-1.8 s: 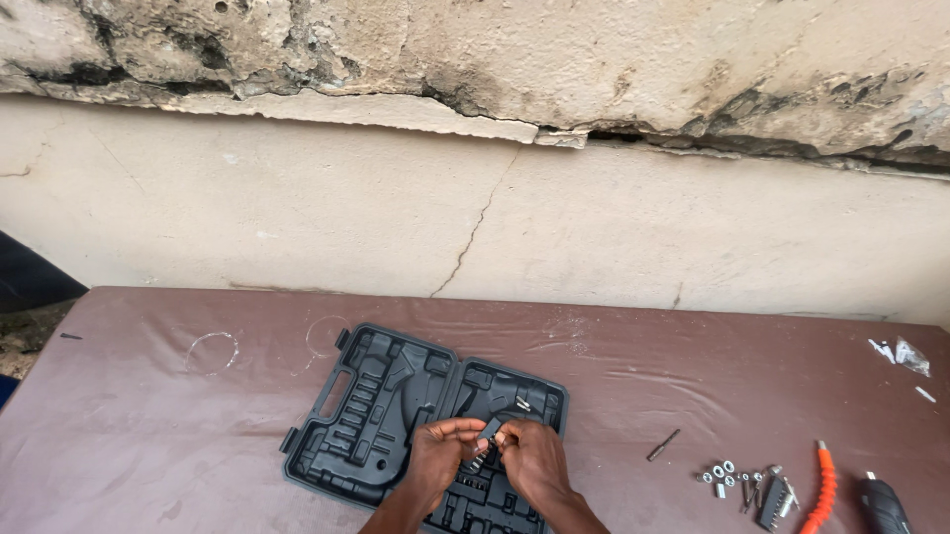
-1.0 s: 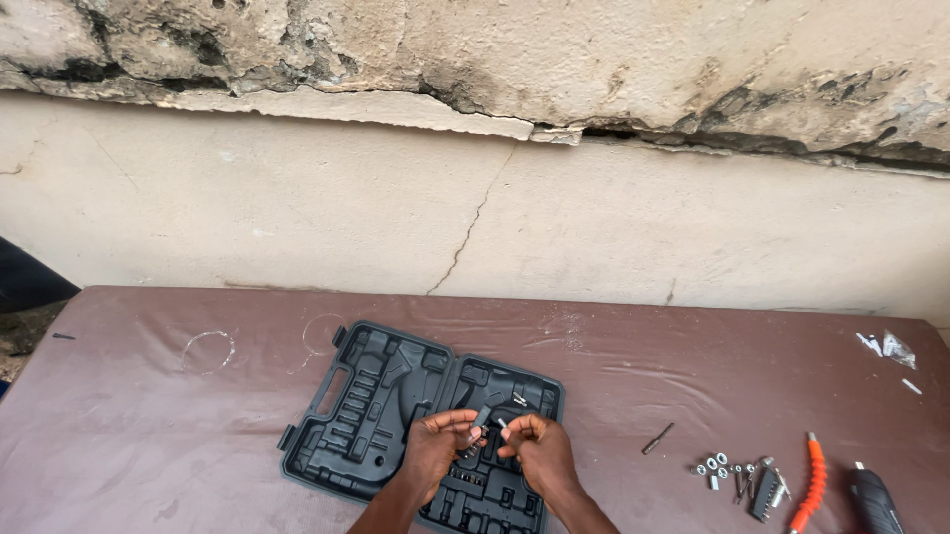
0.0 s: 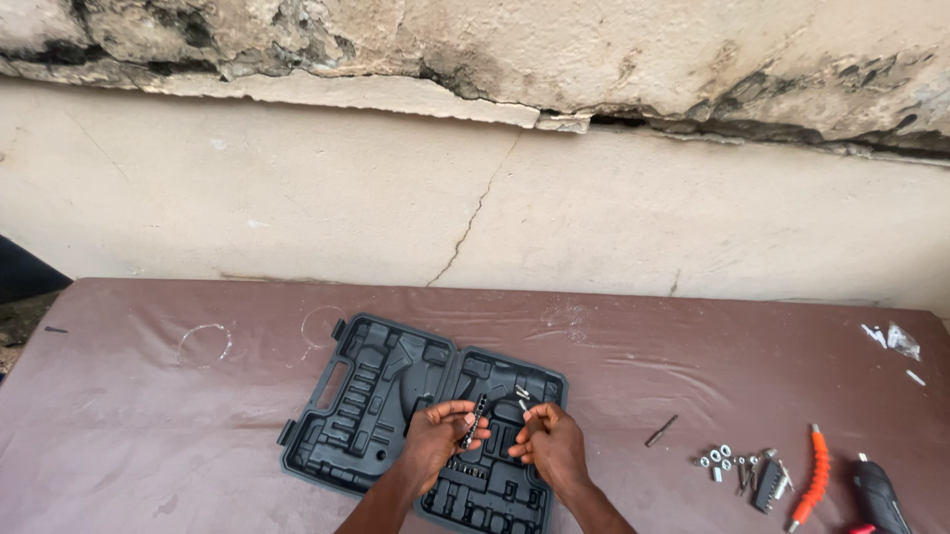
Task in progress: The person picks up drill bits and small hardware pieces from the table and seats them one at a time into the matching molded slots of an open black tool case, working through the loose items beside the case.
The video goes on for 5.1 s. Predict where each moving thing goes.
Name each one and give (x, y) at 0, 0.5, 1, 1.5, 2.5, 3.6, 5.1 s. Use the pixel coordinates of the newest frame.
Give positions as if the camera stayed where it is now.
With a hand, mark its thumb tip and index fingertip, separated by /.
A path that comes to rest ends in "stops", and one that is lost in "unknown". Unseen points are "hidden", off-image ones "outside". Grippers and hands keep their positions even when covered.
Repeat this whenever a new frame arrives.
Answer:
left hand: (474, 415)/(479, 407) (482, 418)/(488, 413) (485, 421)/(490, 416) (484, 417)/(488, 412) (487, 432)/(491, 416) (455, 431)/(462, 419) (475, 420)/(476, 423)
right hand: (529, 415)/(523, 421) (532, 410)/(529, 414) (531, 405)/(532, 413) (531, 404)/(536, 415) (505, 431)/(498, 439) (475, 428)/(469, 434) (508, 434)/(501, 436)

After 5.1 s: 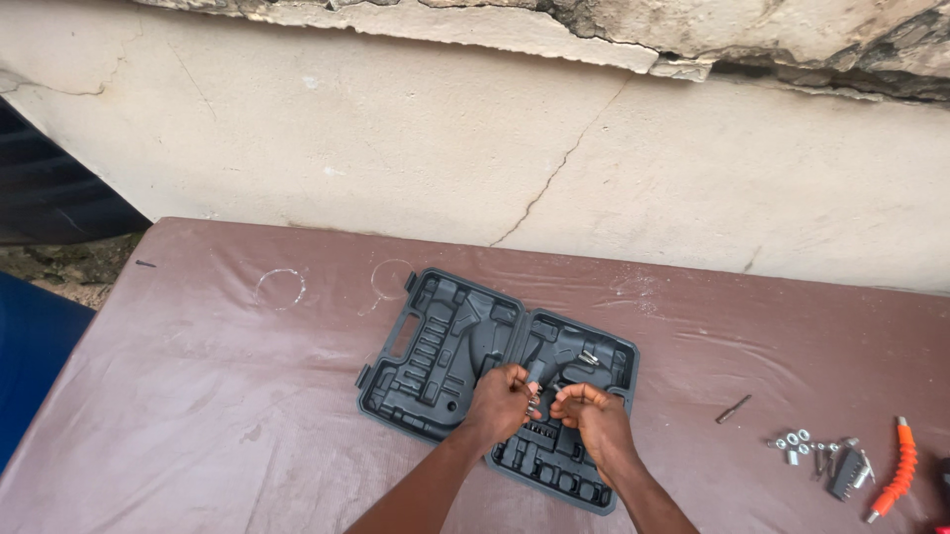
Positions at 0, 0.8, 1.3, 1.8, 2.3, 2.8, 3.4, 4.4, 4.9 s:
dark grey bit holder strip: (533, 384) (517, 369) (519, 374) (517, 371) (506, 376) (501, 378) (496, 381) (537, 398) (545, 400)
small silver screwdriver bit: (557, 390) (581, 385) (586, 396) (589, 389) (575, 369) (575, 343) hidden hidden hidden
left hand: (534, 383)/(534, 387) (523, 362)/(526, 382) (525, 368)/(528, 390) (523, 365)/(526, 388) (513, 371)/(516, 383) (507, 379)/(507, 380) (502, 376)/(507, 390) (549, 392)/(529, 387) (553, 415)/(545, 391)
right hand: (565, 400)/(557, 401) (585, 392)/(581, 388) (591, 393)/(585, 398) (589, 394)/(585, 394) (573, 377)/(572, 380) (577, 338)/(578, 352) (554, 367)/(558, 362) (550, 395)/(538, 394) (554, 395)/(547, 400)

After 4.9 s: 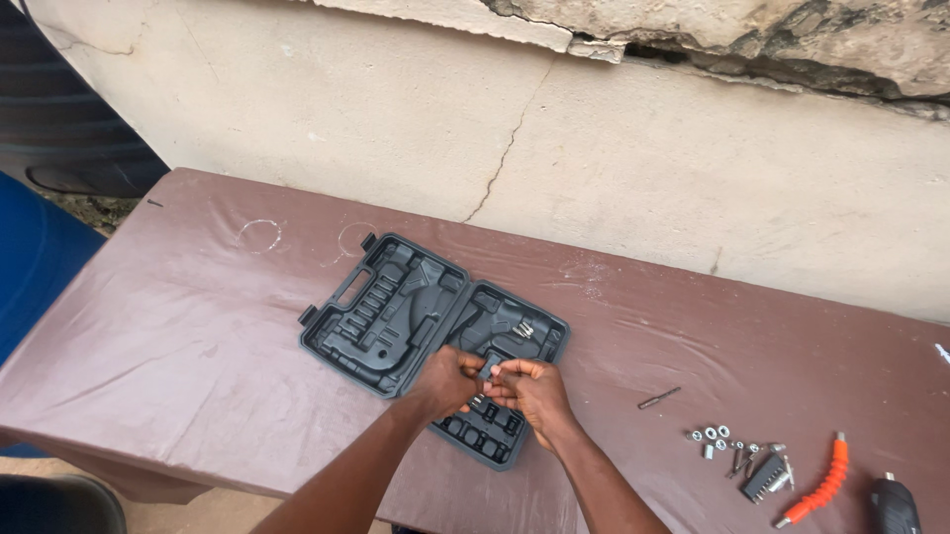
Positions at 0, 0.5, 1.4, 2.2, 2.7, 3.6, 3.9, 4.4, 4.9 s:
dark grey bit holder strip: (487, 372) (487, 372) (485, 392) (477, 368) (478, 369) (474, 365) (477, 363) (480, 366) (486, 374)
small silver screwdriver bit: hidden hidden hidden (509, 378) (533, 358) (540, 348) hidden hidden hidden
left hand: (490, 386)/(489, 365) (487, 383)/(495, 368) (491, 373)/(488, 386) (476, 347)/(483, 358) (476, 352)/(481, 358) (474, 352)/(480, 359) (478, 353)/(482, 358) (478, 372)/(474, 360) (479, 367)/(484, 363)
right hand: (496, 369)/(491, 373) (490, 378)/(485, 384) (496, 391)/(493, 392) (512, 383)/(512, 388) (538, 366)/(531, 368) (542, 347)/(538, 357) (543, 355)/(542, 357) (516, 378)/(511, 376) (489, 377)/(486, 385)

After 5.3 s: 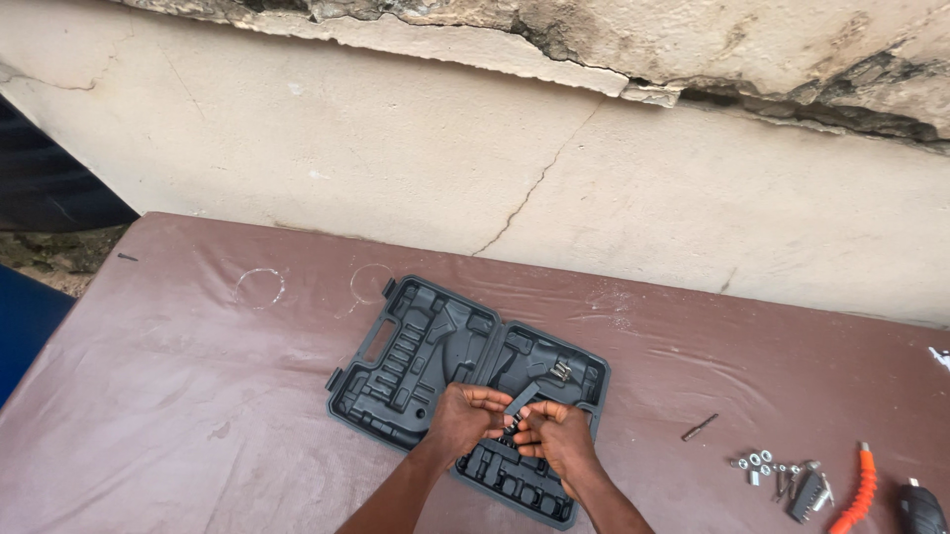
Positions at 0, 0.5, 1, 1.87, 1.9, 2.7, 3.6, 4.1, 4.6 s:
small silver screwdriver bit: hidden hidden (518, 409) (561, 373) (562, 372) (567, 388) hidden hidden hidden
left hand: (509, 418)/(510, 402) (508, 410)/(511, 402) (506, 399)/(510, 392) (507, 399)/(509, 392) (507, 399)/(509, 392) (504, 402)/(506, 396) (505, 403)/(506, 400) (513, 409)/(519, 403) (518, 413)/(523, 399)
right hand: (525, 410)/(517, 419) (524, 413)/(518, 416) (524, 417)/(517, 423) (564, 380)/(559, 382) (566, 379)/(561, 381) (576, 393)/(569, 397) (560, 414)/(551, 414) (524, 416)/(520, 422) (535, 409)/(534, 411)

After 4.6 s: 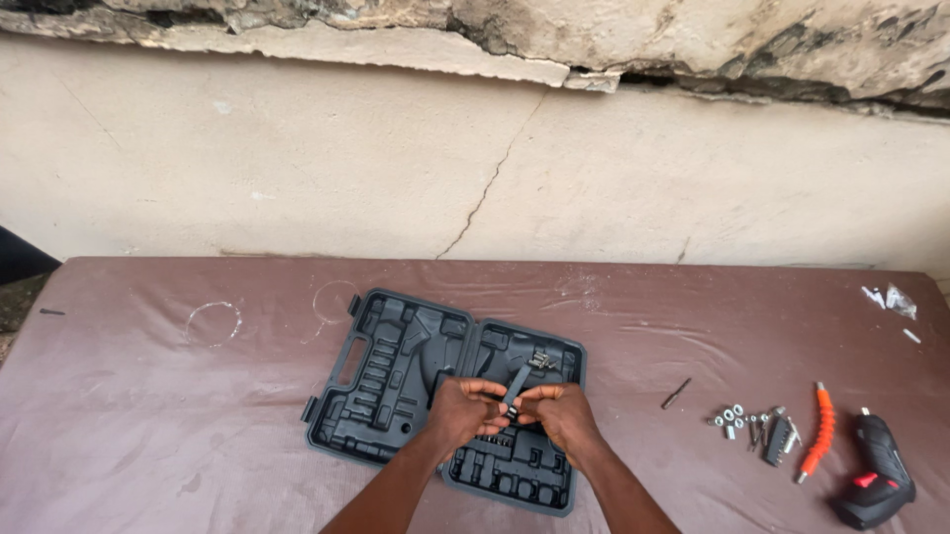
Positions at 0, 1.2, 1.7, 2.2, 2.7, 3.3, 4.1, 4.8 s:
dark grey bit holder strip: (514, 392) (518, 393) (503, 395) (511, 390) (510, 390) (505, 394) (490, 392) (491, 392)
small silver screwdriver bit: hidden hidden hidden hidden hidden hidden (518, 403) (536, 392)
left hand: (501, 407)/(504, 392) (508, 407)/(510, 392) (491, 396)/(494, 391) (496, 392)/(500, 390) (496, 395)/(499, 392) (493, 406)/(496, 390) (482, 394)/(495, 389) (489, 386)/(491, 405)
right hand: (517, 400)/(515, 402) (523, 402)/(516, 412) (503, 405)/(495, 409) (507, 402)/(502, 405) (522, 408)/(515, 414) (506, 405)/(501, 416) (522, 406)/(512, 403) (536, 391)/(531, 416)

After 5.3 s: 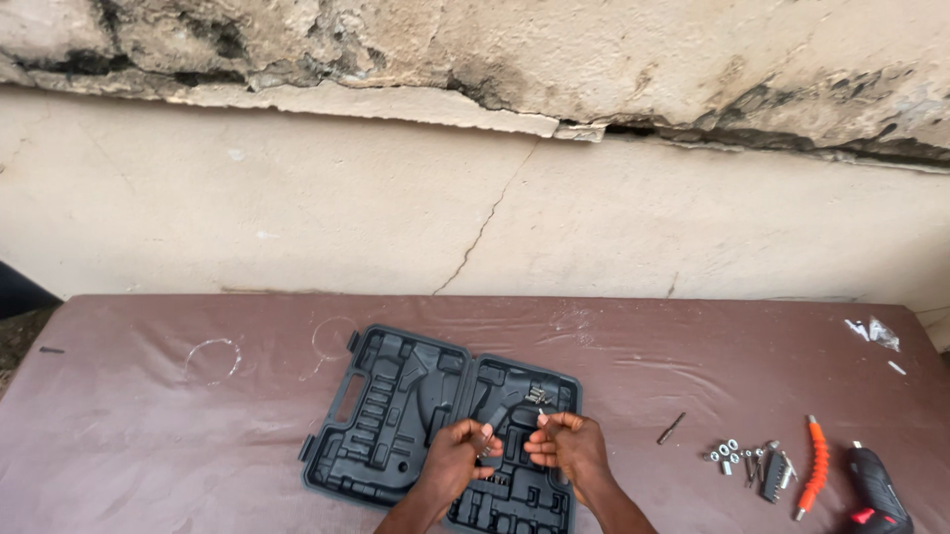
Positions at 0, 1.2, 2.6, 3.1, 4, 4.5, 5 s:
right hand: (541, 415)/(539, 426) (538, 408)/(541, 414) (504, 445)/(498, 447) (501, 440)/(496, 445) (505, 442)/(496, 443) (499, 433)/(493, 447) (501, 444)/(492, 453)

